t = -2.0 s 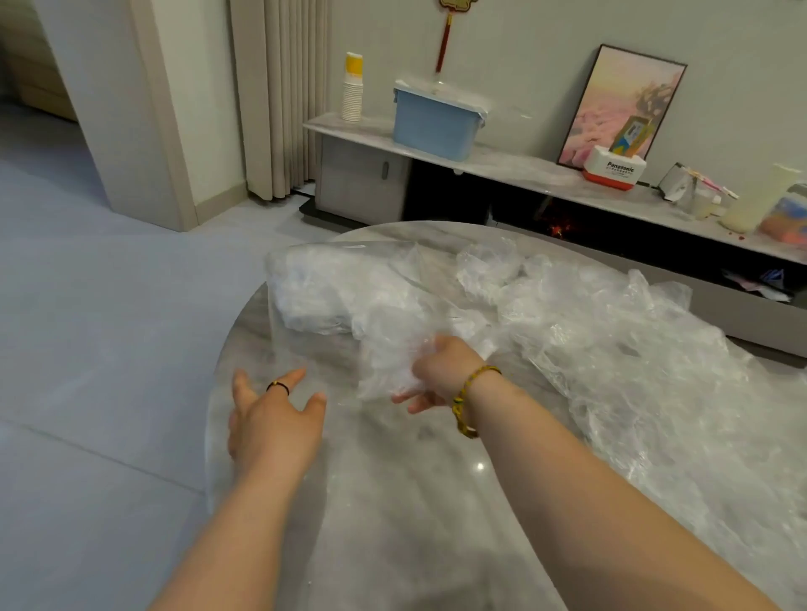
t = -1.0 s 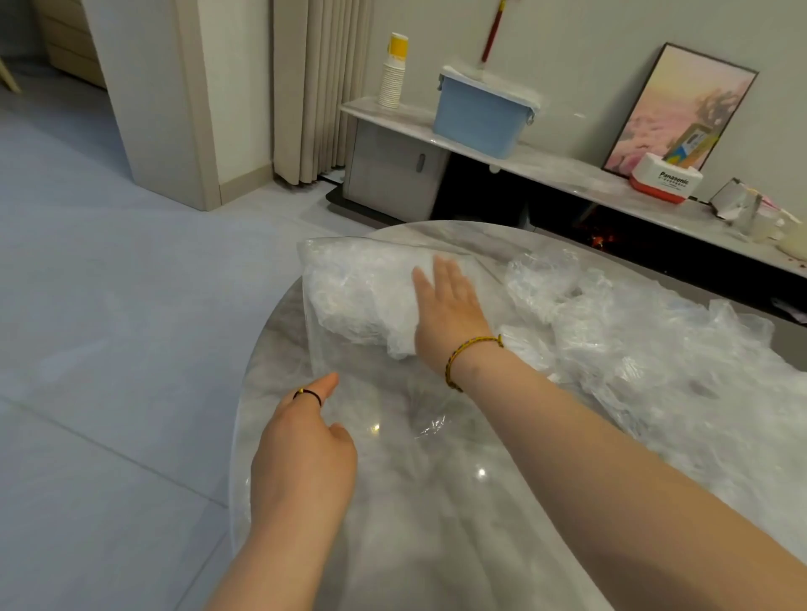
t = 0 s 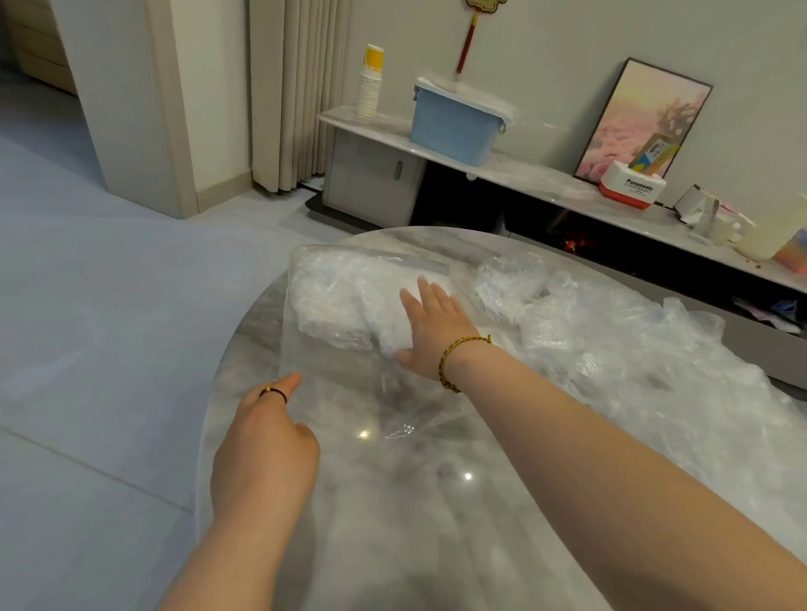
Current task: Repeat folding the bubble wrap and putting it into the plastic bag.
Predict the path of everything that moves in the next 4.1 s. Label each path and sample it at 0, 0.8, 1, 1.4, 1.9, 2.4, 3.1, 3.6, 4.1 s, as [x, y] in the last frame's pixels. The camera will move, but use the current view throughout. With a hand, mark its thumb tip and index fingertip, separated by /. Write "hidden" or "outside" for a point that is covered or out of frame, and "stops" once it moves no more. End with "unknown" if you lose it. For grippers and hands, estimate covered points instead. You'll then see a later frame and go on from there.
small folded bubble wrap piece: [502, 340] [502, 340] [502, 340] [501, 358] [582, 576] outside [505, 471] [404, 433] [388, 317]
left hand: [276, 420]/[283, 358] [484, 577]/[457, 558] [488, 538]/[442, 548] [476, 534]/[447, 525] [536, 528]/[523, 500] [552, 579]/[548, 605] [334, 403]/[323, 381] [298, 435]/[290, 352] [321, 438]/[301, 339]
right hand: [395, 345]/[399, 280] [556, 409]/[550, 372] [521, 366]/[550, 334] [542, 368]/[528, 361] [653, 610]/[650, 608] outside [516, 494]/[512, 476] [447, 412]/[423, 408] [396, 349]/[394, 322]

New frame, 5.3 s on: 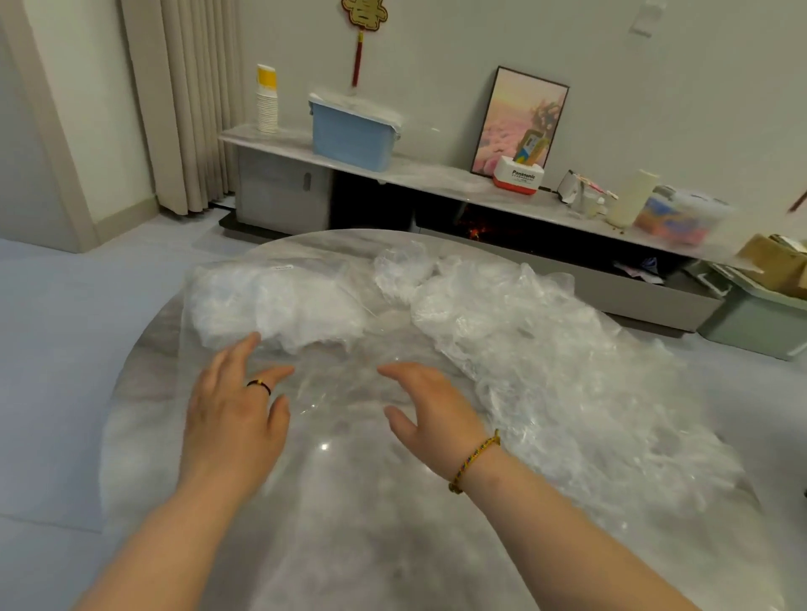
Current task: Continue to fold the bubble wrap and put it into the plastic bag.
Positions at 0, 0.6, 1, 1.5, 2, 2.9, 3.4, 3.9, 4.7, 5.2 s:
clear bubble wrap piece: hidden [542, 392] [529, 385] [457, 500] [406, 516] [429, 498] [440, 503] [424, 525] [417, 520] [422, 528]
left hand: [270, 404]/[279, 377] [408, 477]/[379, 500] [411, 476]/[385, 488] [417, 475]/[414, 443] [352, 482]/[339, 428] [401, 495]/[365, 528] [405, 473]/[386, 501] [401, 469]/[380, 443] [410, 545]/[388, 516] [453, 555]/[420, 453]
right hand: [381, 399]/[371, 356] [530, 388]/[551, 358] [533, 353]/[523, 362] [523, 418]/[525, 399] outside/[426, 582] [439, 575]/[437, 573] [455, 475]/[449, 506] [458, 493]/[467, 515] [436, 502]/[426, 518] [429, 529]/[421, 529]

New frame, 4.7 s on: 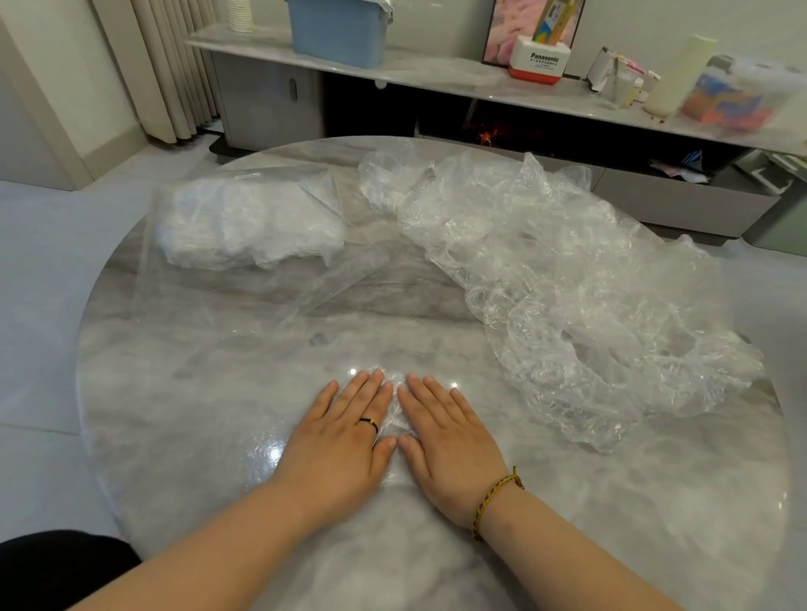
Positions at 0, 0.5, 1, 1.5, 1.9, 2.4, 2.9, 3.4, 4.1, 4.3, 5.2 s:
clear bubble wrap piece: [392, 422] [393, 428] [378, 434] [413, 438] [426, 422] [429, 458] [428, 446] [443, 446] [434, 439] stops
left hand: [381, 444]/[366, 419] [409, 449]/[391, 358] [344, 395]/[343, 371] [336, 443]/[394, 443] [373, 473]/[386, 483] [393, 491]/[366, 484] [368, 431]/[339, 441] [441, 462]/[415, 436] [441, 463]/[405, 437] [441, 462]/[403, 435] [449, 478]/[404, 452]
right hand: [404, 403]/[405, 421] [399, 429]/[398, 430] [426, 417]/[433, 391] [463, 409]/[451, 396] [381, 596]/[405, 527] [446, 434]/[450, 437] [477, 410]/[471, 413] [455, 396]/[450, 348] [437, 433]/[437, 372] [447, 448]/[437, 372] [441, 450]/[432, 374]

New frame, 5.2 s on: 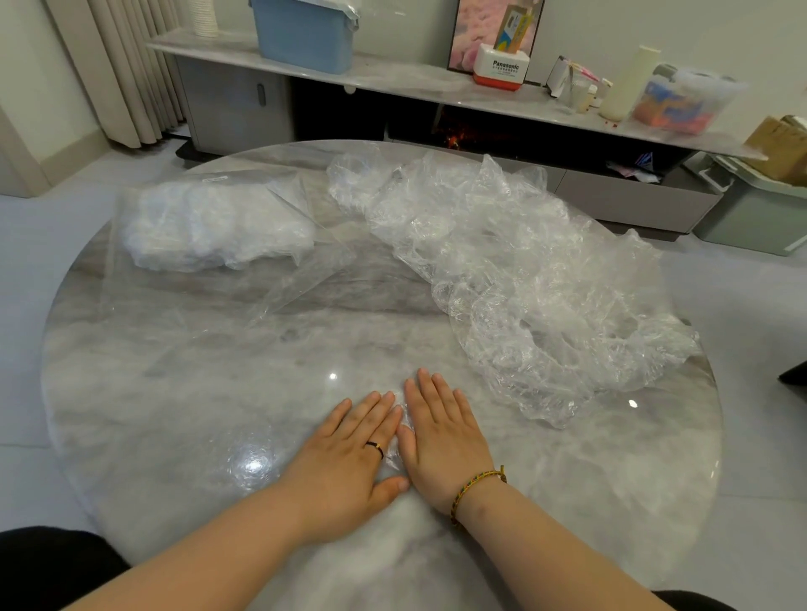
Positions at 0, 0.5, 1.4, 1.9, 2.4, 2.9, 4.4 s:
clear plastic bag: [212, 249] [212, 249] [212, 249] [197, 236] [204, 224] [203, 229] [228, 240]
clear bubble wrap piece: [400, 426] [391, 426] [393, 293] [213, 266] [176, 225] [165, 232] hidden
left hand: [416, 455]/[377, 438] [328, 379]/[343, 357] [171, 299]/[148, 277] [142, 295]/[88, 238] [168, 303]/[123, 239] [146, 319]/[102, 247] [149, 325]/[112, 254]
right hand: [406, 428]/[400, 362] [415, 416]/[421, 399] [408, 326]/[407, 312] [258, 272]/[224, 262] [180, 250]/[171, 244] [169, 225]/[178, 246] [191, 238]/[181, 191]

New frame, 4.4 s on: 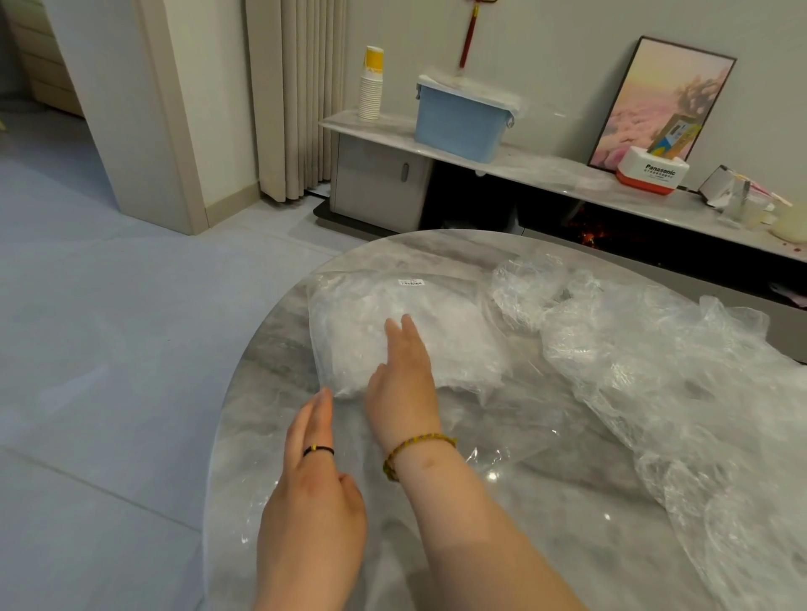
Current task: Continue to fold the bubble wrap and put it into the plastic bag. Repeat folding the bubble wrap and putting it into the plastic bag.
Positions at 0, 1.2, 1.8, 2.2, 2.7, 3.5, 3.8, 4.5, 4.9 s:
left hand: [332, 470]/[313, 377] [506, 548]/[494, 506] outside/[515, 520] outside/[536, 522] outside/[582, 569] outside outside outside outside
right hand: [383, 359]/[381, 304] [660, 573]/[644, 537] [790, 598]/[754, 592] outside outside outside outside outside outside

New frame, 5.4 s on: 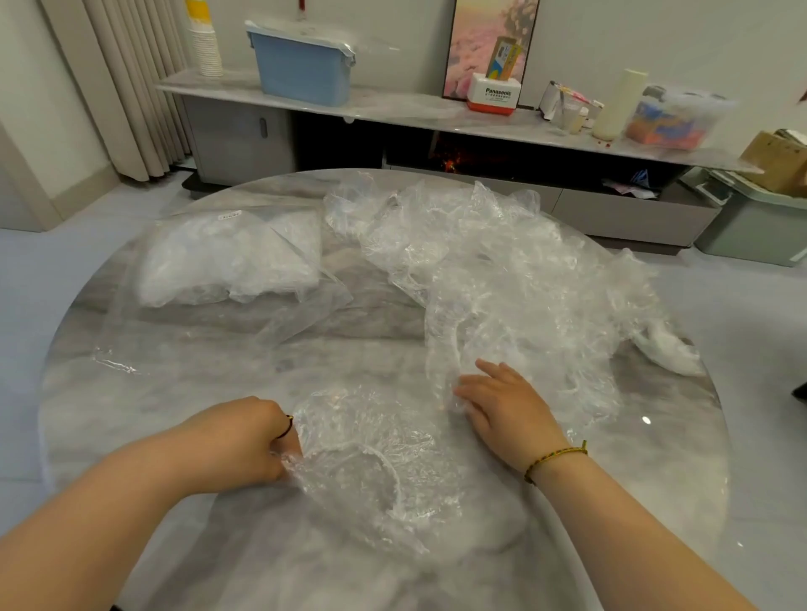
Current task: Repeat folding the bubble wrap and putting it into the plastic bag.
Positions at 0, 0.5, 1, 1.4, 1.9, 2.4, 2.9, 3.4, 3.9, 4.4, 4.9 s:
clear bubble wrap piece: [376, 466] [349, 455] [365, 437] [383, 425] [374, 420] [373, 418] [374, 419] [356, 421] [373, 432] [355, 450] [368, 437]
left hand: [293, 459]/[307, 460] [289, 463]/[270, 477] [317, 381]/[310, 346] [369, 436]/[374, 367] [352, 431]/[366, 366] [357, 435]/[366, 367] [376, 421]/[368, 376] [313, 410]/[304, 412] [329, 439]/[309, 426] [337, 417]/[347, 446] [346, 416]/[350, 376]
right hand: [461, 392]/[445, 374] [340, 559]/[328, 467] [404, 414]/[402, 430] [444, 392]/[427, 361] [386, 410]/[396, 432] [396, 449]/[383, 378] [388, 435]/[387, 380] [388, 440]/[385, 454] [304, 524]/[324, 471] [340, 448]/[363, 469] [388, 418]/[398, 419]

